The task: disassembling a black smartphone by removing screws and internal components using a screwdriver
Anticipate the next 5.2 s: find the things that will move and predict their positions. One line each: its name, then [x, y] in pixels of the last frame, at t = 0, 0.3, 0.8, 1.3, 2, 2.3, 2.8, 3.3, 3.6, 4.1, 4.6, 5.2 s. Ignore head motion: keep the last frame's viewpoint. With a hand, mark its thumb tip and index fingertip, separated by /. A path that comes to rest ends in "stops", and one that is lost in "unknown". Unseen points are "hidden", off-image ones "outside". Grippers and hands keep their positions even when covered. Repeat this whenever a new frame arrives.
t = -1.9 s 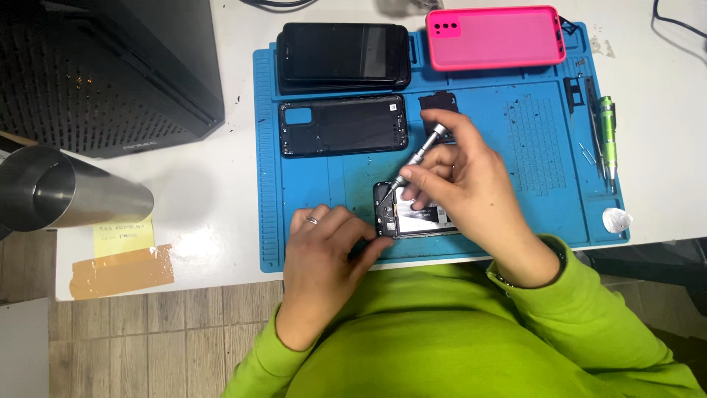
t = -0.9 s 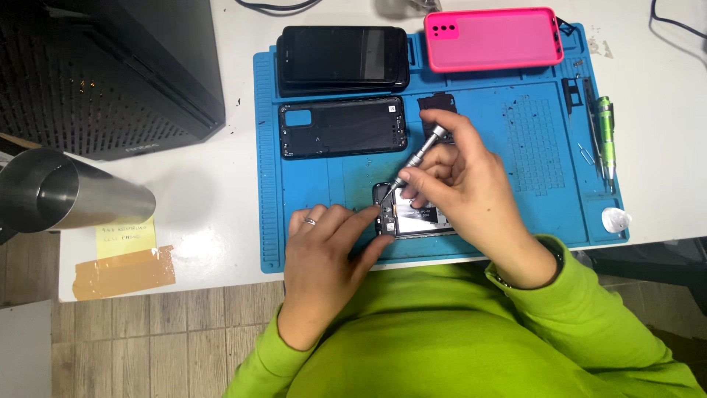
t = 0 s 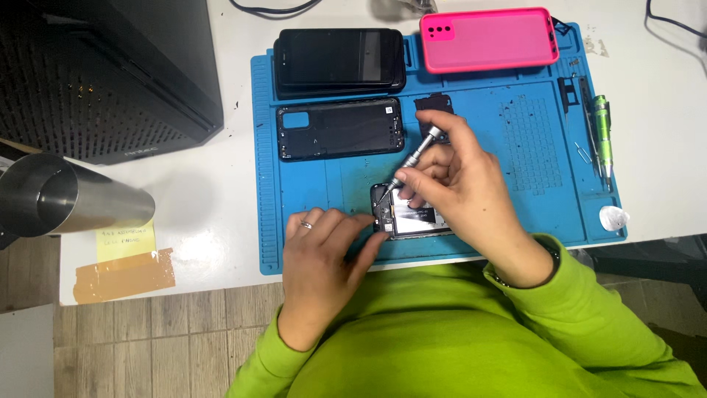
silver precision screwdriver: [410, 161] [410, 162] [412, 160] [411, 159] [405, 160] [402, 163] [396, 170] [384, 185] [380, 184] [386, 184] [386, 185] [386, 192]
left hand: [385, 233]/[370, 223] [383, 232]/[378, 207] [382, 229]/[379, 207] [383, 230]/[380, 210] [382, 232]/[374, 223] [383, 232]/[372, 228] [382, 231]/[373, 232] [381, 232]/[372, 229] [380, 232]/[371, 232] [382, 233]/[370, 235] [381, 237]/[377, 232] [382, 237]/[377, 235]
right hand: [399, 177]/[416, 119] [399, 177]/[415, 119] [401, 173]/[420, 114] [399, 175]/[419, 109] [401, 177]/[410, 115] [397, 181]/[407, 117] [392, 189]/[398, 129] [384, 196]/[373, 150] [379, 195]/[366, 149] [368, 204]/[383, 149] [376, 199]/[372, 145] [377, 210]/[370, 161]

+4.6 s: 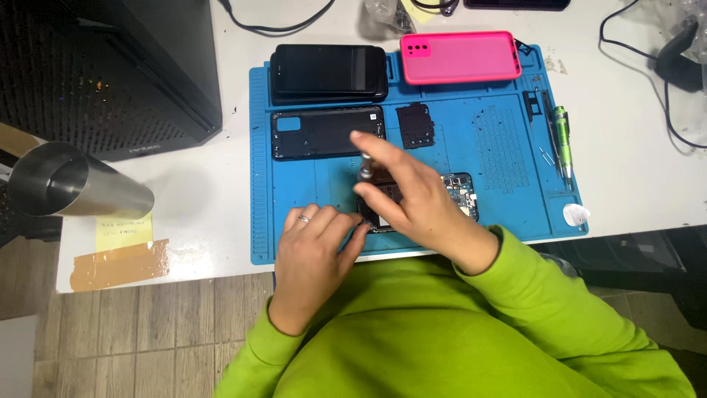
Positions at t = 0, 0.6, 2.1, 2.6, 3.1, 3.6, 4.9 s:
silver precision screwdriver: [366, 174] [366, 180] [421, 143] [379, 139] [379, 142] [406, 145] [412, 160]
left hand: [364, 227]/[360, 222] [364, 228]/[360, 224] [339, 179]/[340, 169] [375, 231]/[364, 209] stops
right hand: [358, 187]/[353, 137] [358, 198]/[351, 152] [401, 160]/[443, 96] [366, 161]/[384, 97] [364, 159]/[385, 97] [392, 159]/[422, 99] [396, 170]/[426, 113]

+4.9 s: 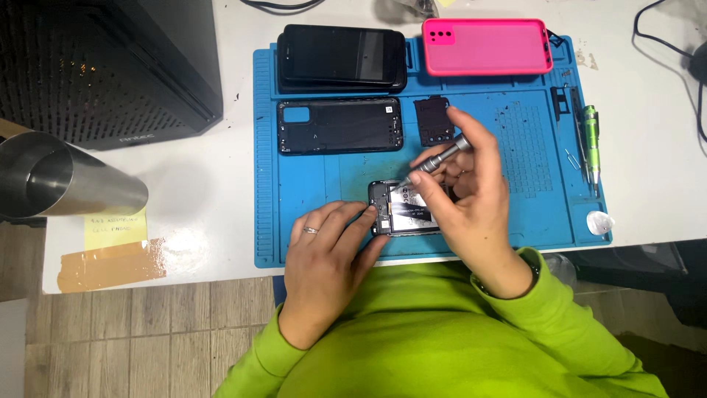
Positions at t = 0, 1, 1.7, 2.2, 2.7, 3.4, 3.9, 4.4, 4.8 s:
silver precision screwdriver: [431, 165] [429, 166] [429, 166] [423, 171] [428, 169] [403, 186] [400, 177] [405, 176] [410, 174]
right hand: [413, 174]/[450, 114] [412, 176]/[446, 116] [412, 176]/[447, 118] [405, 183]/[437, 123] [409, 179]/[445, 118] [408, 195]/[404, 143] [384, 192]/[398, 140] [403, 186]/[400, 139] [400, 187]/[405, 128]

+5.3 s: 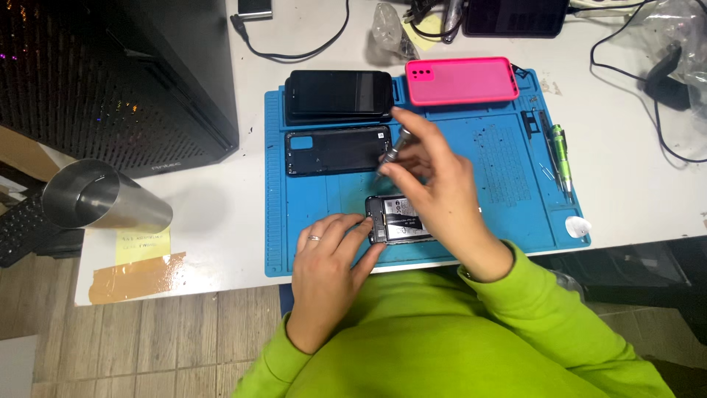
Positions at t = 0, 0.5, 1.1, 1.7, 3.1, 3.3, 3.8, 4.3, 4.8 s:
silver precision screwdriver: [389, 157] [375, 156] [405, 186] [401, 196] [398, 199] [397, 198] [381, 202] stops
right hand: [390, 166]/[401, 111] [369, 168]/[377, 118] [399, 198]/[419, 145] [398, 206]/[416, 156] [394, 211]/[410, 162] [393, 212]/[408, 163] [371, 216]/[373, 168] [382, 211]/[379, 165] [370, 213]/[375, 168]

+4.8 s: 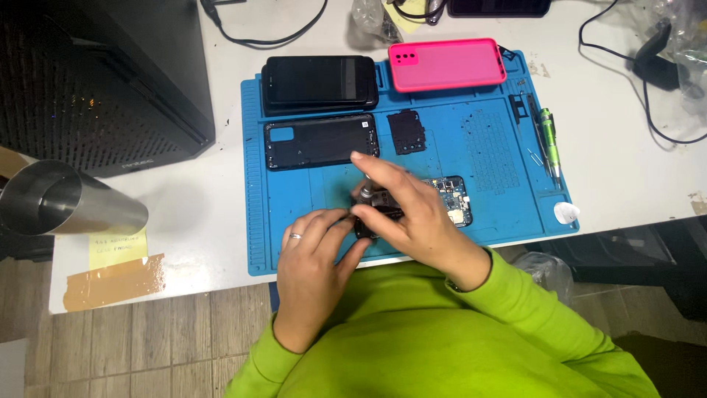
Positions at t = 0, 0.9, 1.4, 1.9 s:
silver precision screwdriver: [366, 193] [367, 192] [372, 163] [371, 138]
right hand: [354, 208]/[356, 160] [357, 207]/[356, 158] [366, 174]/[375, 118] [358, 152]/[369, 94]

